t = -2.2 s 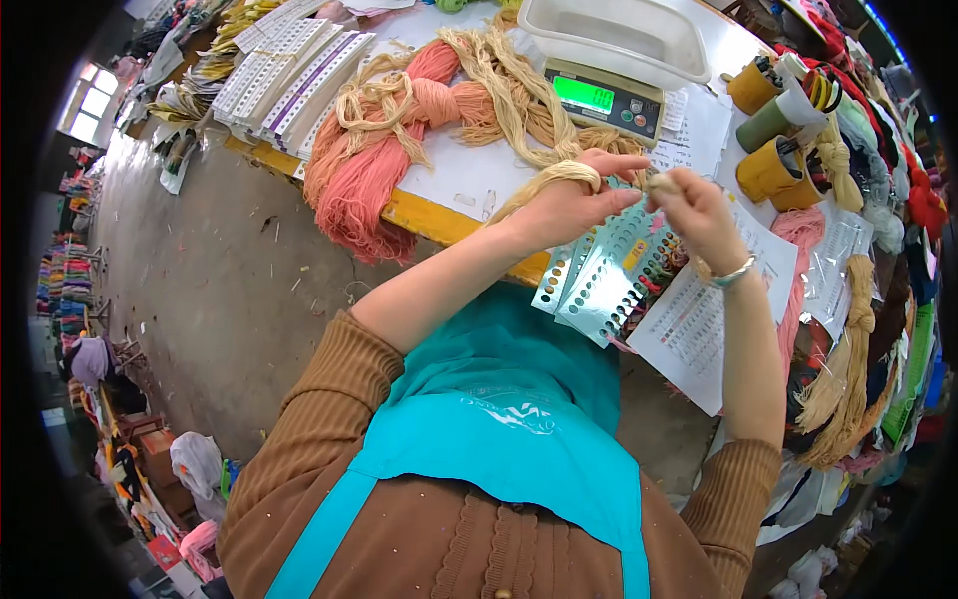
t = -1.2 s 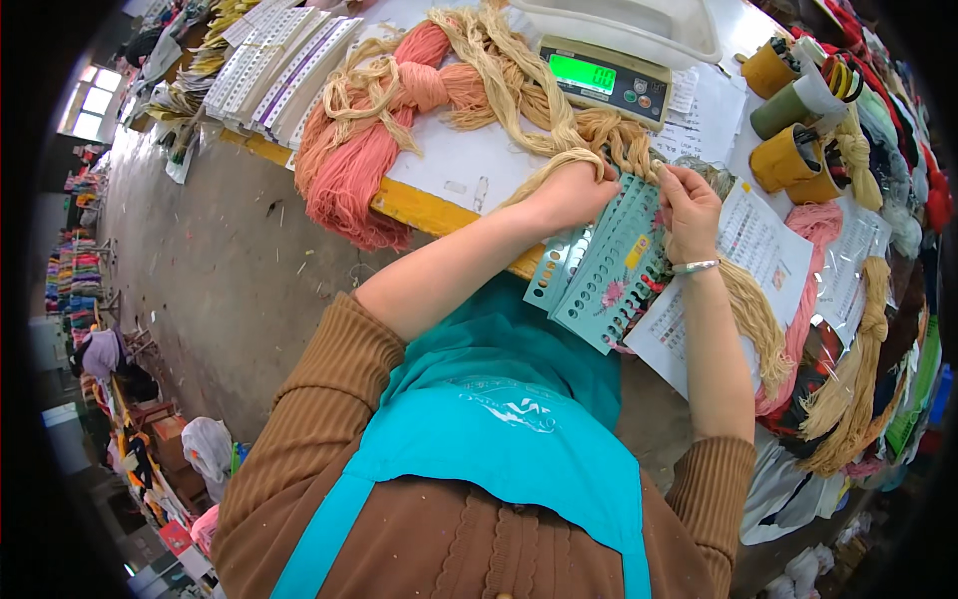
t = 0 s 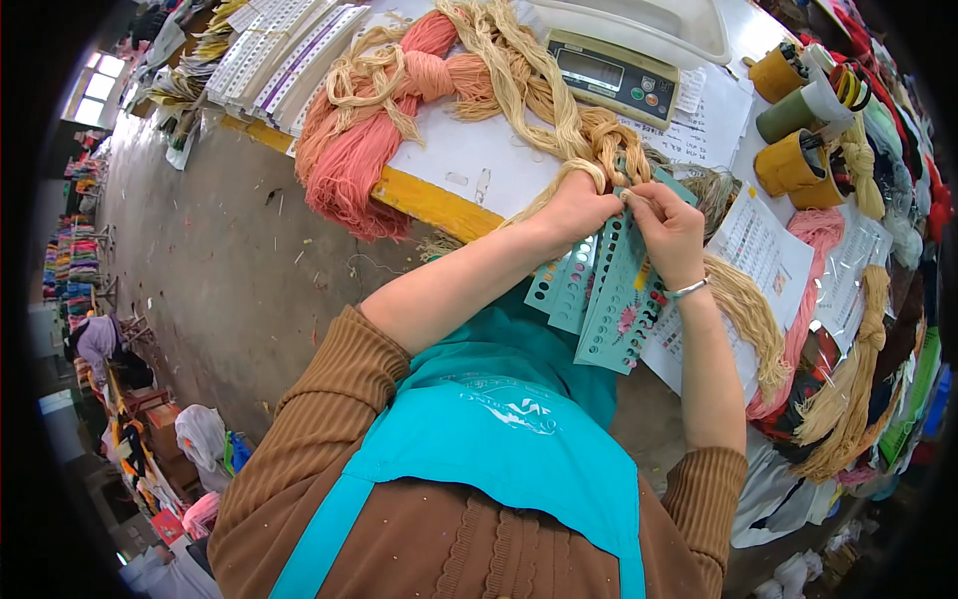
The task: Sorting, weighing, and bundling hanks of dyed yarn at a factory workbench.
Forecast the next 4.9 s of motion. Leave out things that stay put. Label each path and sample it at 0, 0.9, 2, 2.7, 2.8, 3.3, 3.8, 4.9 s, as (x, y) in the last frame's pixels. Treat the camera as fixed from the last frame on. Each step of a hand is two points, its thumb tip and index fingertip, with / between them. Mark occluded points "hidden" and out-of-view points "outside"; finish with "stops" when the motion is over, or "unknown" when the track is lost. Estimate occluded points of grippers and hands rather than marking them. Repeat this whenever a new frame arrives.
beige yarn bundle: (623, 195) (630, 184) (646, 196) (615, 182) (609, 182) (605, 183) (595, 186) (619, 195)
teal perforated yarn sample cards: (623, 285) (630, 292) (642, 299) (624, 300) (620, 297) (620, 291) (620, 292) (627, 297)
left hand: (625, 202)/(635, 189) (626, 200)/(636, 201) (636, 184)/(636, 194) (593, 161)/(595, 175) (587, 162)/(596, 179) (596, 181)/(610, 195) (579, 169)/(587, 178) (614, 206)/(622, 206)
right hand: (631, 198)/(633, 195) (640, 198)/(644, 195) (652, 203)/(660, 155) (626, 198)/(637, 157) (617, 200)/(628, 161) (619, 199)/(623, 165) (620, 197)/(623, 169) (609, 193)/(614, 164)

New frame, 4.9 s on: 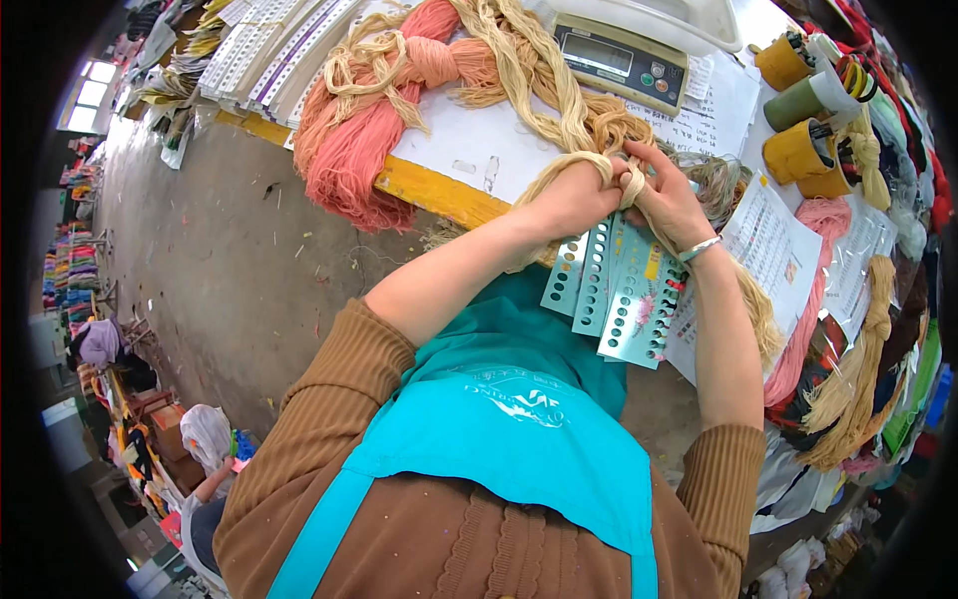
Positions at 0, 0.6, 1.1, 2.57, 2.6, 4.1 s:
beige yarn bundle: (630, 183) (499, 177) (515, 184) (577, 175) (578, 175) (464, 82)
left hand: (625, 194)/(633, 194) (400, 135)/(414, 132) (454, 132)/(470, 117) (607, 192)/(614, 185) (606, 192)/(614, 184) (421, 62)/(446, 66)
right hand: (620, 180)/(624, 151) (621, 189)/(628, 148) (625, 196)/(624, 183) (641, 190)/(645, 162) (640, 191)/(644, 165) (615, 204)/(615, 173)

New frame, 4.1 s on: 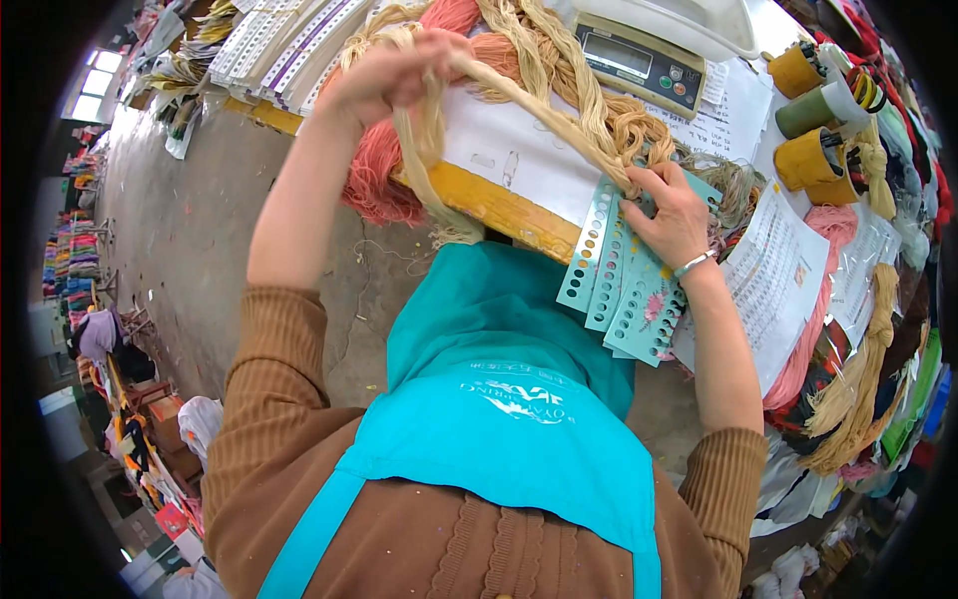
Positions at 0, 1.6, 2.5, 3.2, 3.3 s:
beige yarn bundle: (486, 75) hidden outside stops
teal perforated yarn sample cards: (647, 285) (603, 235) stops
left hand: (443, 53)/(467, 58) (496, 176)/(507, 177) (500, 186)/(503, 181) (456, 150)/(456, 139) (412, 116)/(410, 103)

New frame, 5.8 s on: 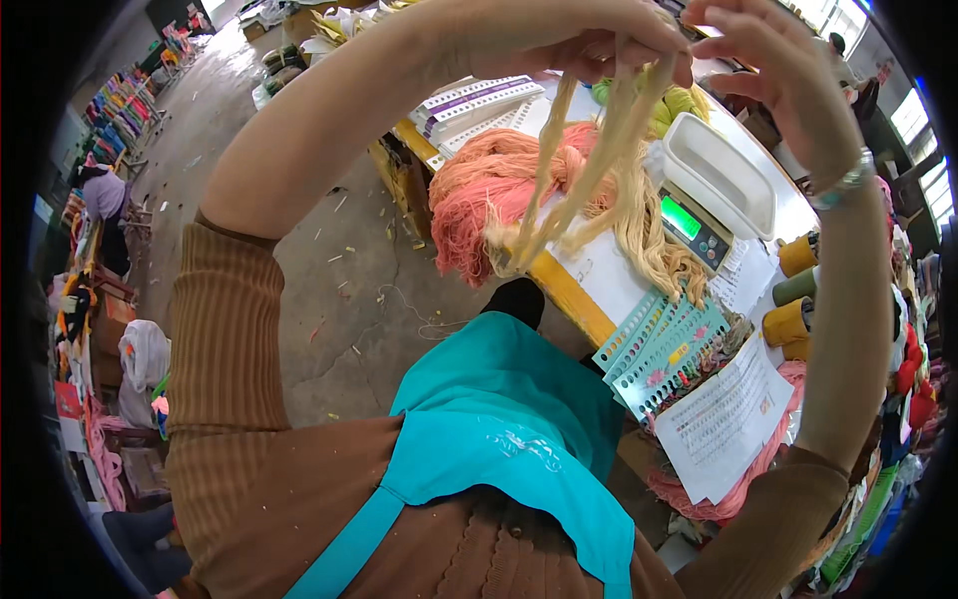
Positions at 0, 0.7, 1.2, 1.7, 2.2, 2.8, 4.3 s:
beige yarn bundle: (617, 150) (686, 111) (723, 164) (740, 193) (727, 194) (727, 194) (822, 151)
thin looped beige yarn bundle: (551, 157) (473, 178) (336, 268) (283, 324) (382, 289) (441, 303) (533, 267)
left hand: (709, 66)/(669, 88) (433, 89)/(412, 122) (232, 231)/(234, 245) (276, 284)/(273, 296) (331, 266)/(335, 277) (418, 256)/(429, 263) (543, 302)/(560, 305)
right hand: (684, 21)/(698, 49) (729, 4)/(722, 8) unknown

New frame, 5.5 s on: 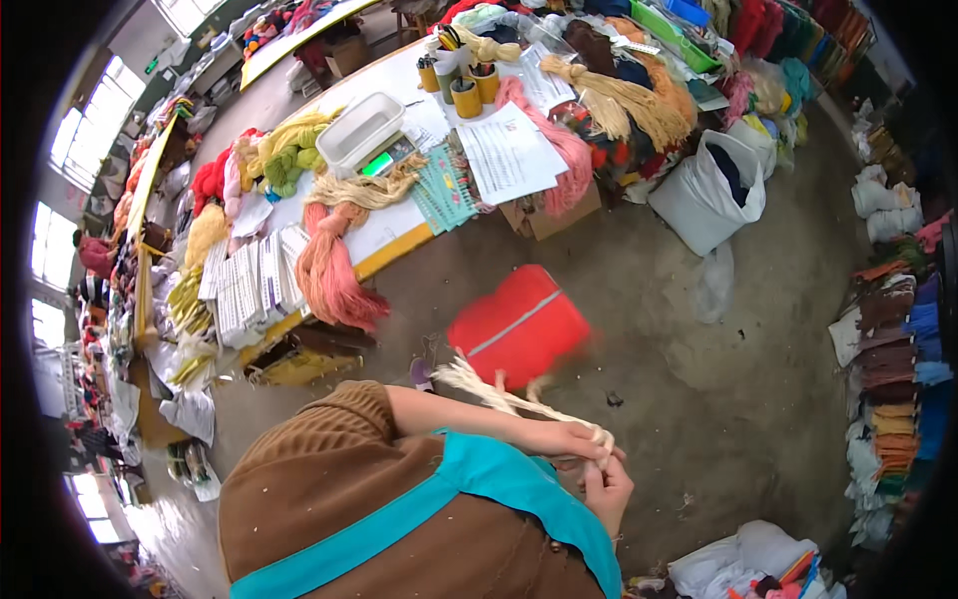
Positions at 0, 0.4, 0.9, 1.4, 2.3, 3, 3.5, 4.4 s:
beige yarn bundle: (539, 409) (723, 441) (827, 344) (880, 311) (899, 214) (889, 165) (892, 155) (893, 142)
left hand: (600, 454)/(608, 463) (726, 470)/(730, 470) (828, 358)/(823, 366) (870, 311)/(866, 319) (894, 218)/(892, 225) (890, 166)/(889, 170) (888, 154)/(888, 158) (891, 143)/(890, 143)
right hand: (593, 459)/(588, 462) (703, 464)/(697, 464) (811, 366)/(807, 364) (871, 321)/(867, 316) (897, 220)/(895, 216) (885, 169)/(883, 170) (890, 158)/(889, 159) (892, 143)/(892, 145)

